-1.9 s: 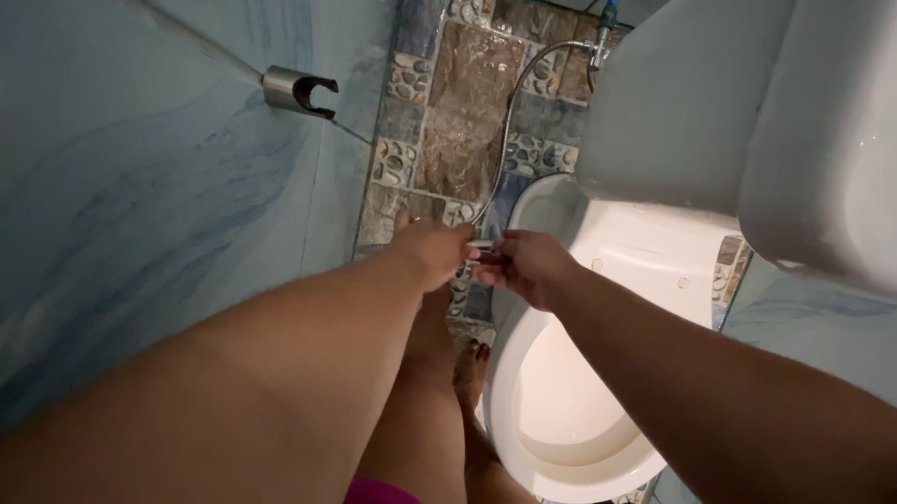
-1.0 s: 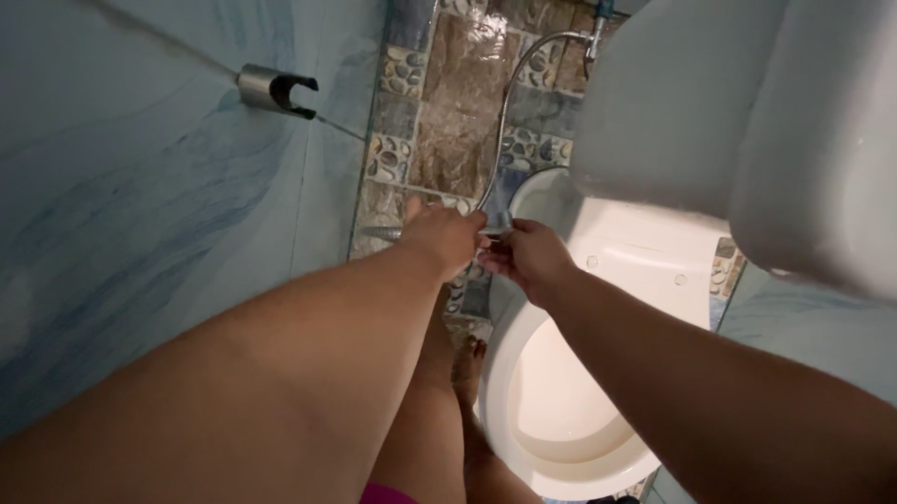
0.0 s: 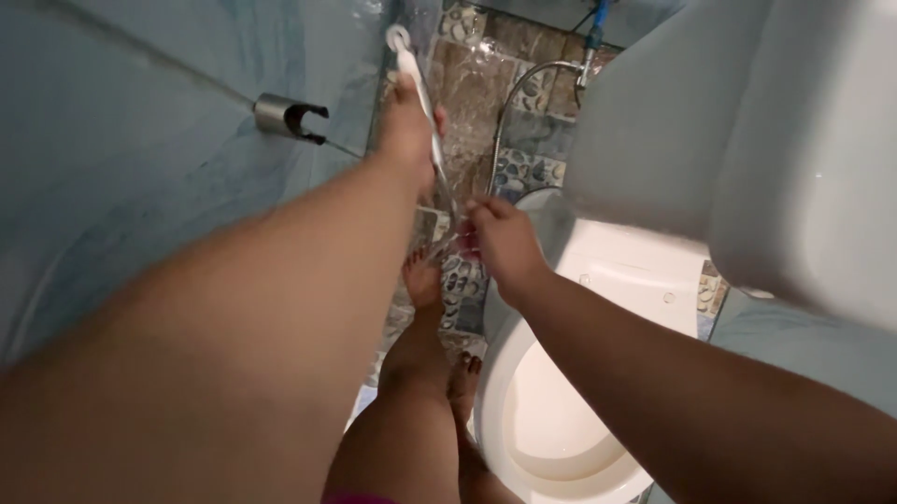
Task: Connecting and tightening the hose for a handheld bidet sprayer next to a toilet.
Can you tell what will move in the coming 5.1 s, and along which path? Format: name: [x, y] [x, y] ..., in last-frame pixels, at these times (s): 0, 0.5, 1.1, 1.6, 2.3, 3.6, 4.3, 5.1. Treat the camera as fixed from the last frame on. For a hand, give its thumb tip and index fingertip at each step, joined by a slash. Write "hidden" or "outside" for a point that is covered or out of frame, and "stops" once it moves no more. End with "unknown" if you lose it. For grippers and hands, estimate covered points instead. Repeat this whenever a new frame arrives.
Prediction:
chrome handheld bidet sprayer: [416, 87] [381, 28] [410, 49] [407, 49] [404, 38] [400, 39] [367, 66] [386, 100]
flexible metal hose: [493, 175] [452, 220] [453, 208] [455, 204] [448, 212] [450, 207] [460, 200] [474, 205]
left hand: [401, 77]/[427, 86] [352, 7]/[384, 16] [387, 31]/[412, 42] [386, 27]/[411, 45] [383, 8]/[407, 30] [379, 22]/[408, 44] [344, 66]/[390, 89] [368, 99]/[402, 124]
right hand: [471, 205]/[462, 202] [483, 213]/[466, 207] [482, 198]/[469, 197] [485, 205]/[470, 201] [500, 192]/[526, 180] [506, 194]/[517, 189] [511, 194]/[522, 190] [520, 197]/[529, 192]

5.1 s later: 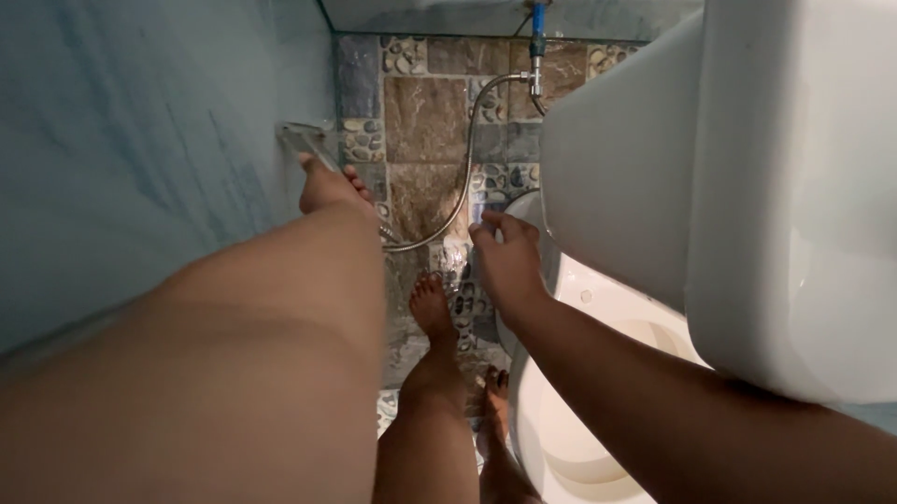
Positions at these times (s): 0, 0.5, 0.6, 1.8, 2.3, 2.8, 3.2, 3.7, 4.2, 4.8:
chrome handheld bidet sprayer: [317, 151] [325, 136] [324, 135] [324, 102] [329, 128] [325, 123] [337, 122] [331, 119] [258, 37] [276, 82]
flexible metal hose: [435, 235] [432, 229] [432, 228] [431, 220] [430, 222] [430, 220] [432, 221] [424, 218] [397, 212] [396, 225]
left hand: [298, 154]/[340, 172] [303, 139]/[352, 161] [303, 140]/[353, 160] [303, 104]/[349, 129] [316, 137]/[356, 155] [309, 124]/[356, 148] [316, 124]/[359, 149] [311, 114]/[348, 140] [224, 18]/[272, 60] [249, 73]/[286, 92]
right hand: [477, 227]/[486, 215] [473, 228]/[483, 218] [472, 229]/[482, 218] [476, 229]/[486, 221] [478, 231]/[487, 223] [474, 230]/[485, 222] [474, 233]/[484, 224] [464, 227]/[471, 217] [443, 237]/[447, 222] [439, 227]/[444, 216]

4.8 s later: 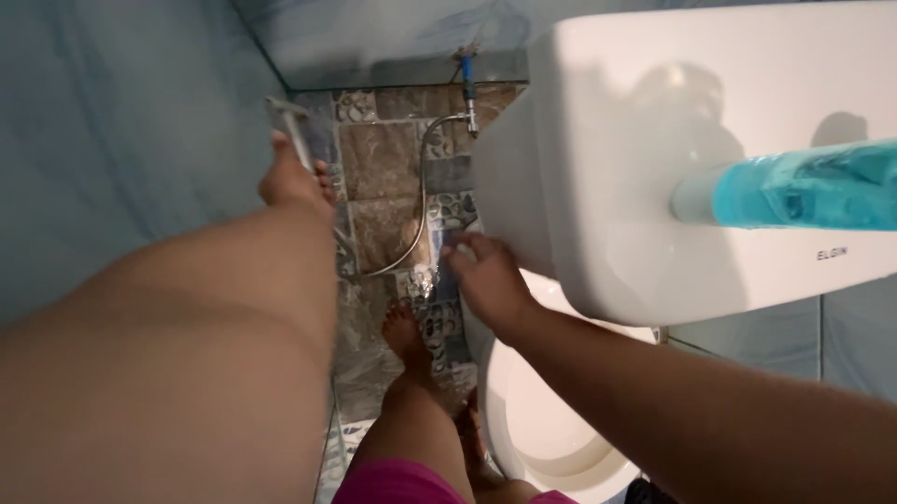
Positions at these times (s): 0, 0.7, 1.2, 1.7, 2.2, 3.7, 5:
chrome handheld bidet sprayer: [296, 137] [296, 133] [311, 126] [332, 106] [334, 119] outside [819, 376]
flexible metal hose: [402, 256] [398, 253] [396, 241] [401, 225] [405, 222] [379, 206] [646, 465]
left hand: [274, 130]/[303, 145] [275, 125]/[307, 145] [289, 118]/[320, 143] [313, 98]/[345, 129] [312, 110]/[349, 139] outside [828, 395]/[784, 369]
right hand: [444, 248]/[447, 241] [432, 222]/[453, 203] [435, 227]/[453, 207] [438, 225]/[456, 206] [442, 225]/[460, 206] [439, 262]/[432, 250] [825, 376]/[759, 368]

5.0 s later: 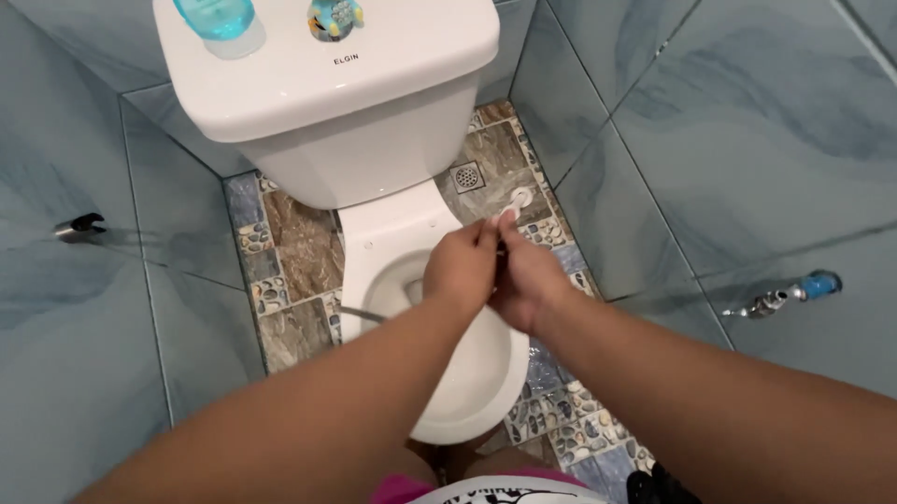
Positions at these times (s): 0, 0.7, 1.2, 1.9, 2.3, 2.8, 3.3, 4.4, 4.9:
chrome handheld bidet sprayer: [512, 218] [571, 244] [463, 185] outside outside outside [539, 12] [515, 21] [522, 30]
flexible metal hose: [364, 314] [378, 327] [189, 252] [121, 29] outside outside [472, 60] [467, 62] [471, 76]
left hand: [496, 220]/[496, 227] [279, 343]/[304, 330] [41, 253]/[48, 224] [118, 63]/[119, 90] outside [350, 19]/[333, 11] [448, 11]/[430, 24] [428, 2]/[411, 19] [429, 1]/[414, 18]
right hand: [508, 214]/[471, 230] [603, 208]/[564, 239] [505, 143]/[436, 177] outside outside outside outside/[523, 19] outside/[505, 31] [519, 1]/[511, 37]

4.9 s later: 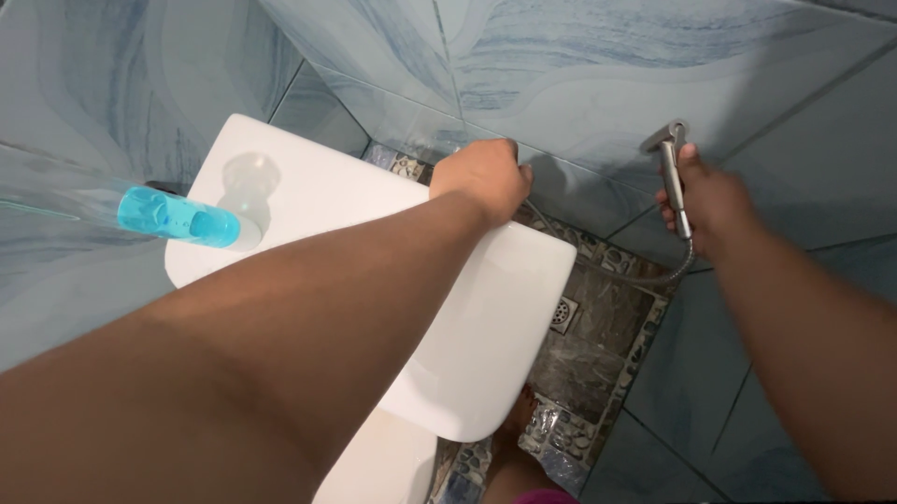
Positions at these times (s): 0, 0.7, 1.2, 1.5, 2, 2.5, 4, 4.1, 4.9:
chrome handheld bidet sprayer: [673, 178] [604, 150] [630, 146] [640, 150] [672, 182] [659, 189] [651, 238] [648, 242] [702, 269]
flexible metal hose: [561, 235] [539, 216] [554, 221] [613, 259] [591, 275] [574, 249] [628, 322] [608, 320] [594, 324]
left hand: [524, 170]/[507, 170] [522, 165]/[504, 167] [532, 166]/[514, 164] [530, 150]/[516, 153] [505, 149]/[494, 151] [535, 160]/[521, 164] [556, 174]/[559, 175] [546, 169]/[548, 169] [535, 172]/[531, 166]
right hand: [685, 144]/[657, 175] [609, 127]/[603, 162] [635, 125]/[629, 159] [651, 129]/[637, 163] [684, 160]/[665, 198] [675, 172]/[660, 207] [661, 219]/[644, 241] [661, 224]/[643, 252] [721, 259]/[695, 282]

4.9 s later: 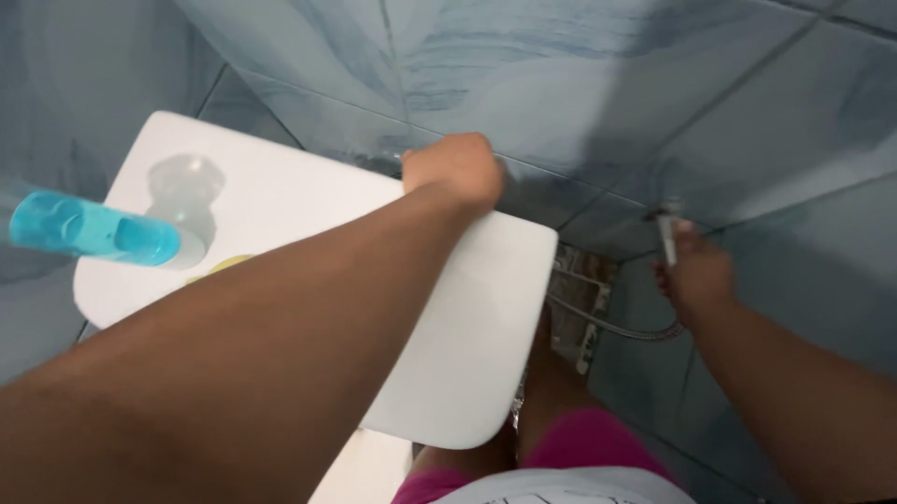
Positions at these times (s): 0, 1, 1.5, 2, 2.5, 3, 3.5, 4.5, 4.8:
chrome handheld bidet sprayer: [666, 235] [712, 283] [720, 258] [688, 280] [709, 257] [679, 252] [651, 248] [513, 447] outside
flexible metal hose: [582, 315] [556, 320] [554, 306] [556, 327] [573, 315] [573, 332] [607, 326] [484, 379] [442, 397]
left hand: [484, 174]/[477, 171] [427, 224]/[403, 220] [506, 220]/[505, 214] [508, 205]/[502, 196] [506, 206]/[496, 203] [544, 199]/[533, 191] [557, 179]/[546, 173] outside outside
right hand: [681, 221]/[662, 250] [733, 266]/[710, 276] [735, 241]/[713, 254] [708, 258]/[684, 276] [730, 240]/[705, 250] [695, 239]/[673, 255] [663, 226]/[642, 242] [519, 463]/[516, 434] outside

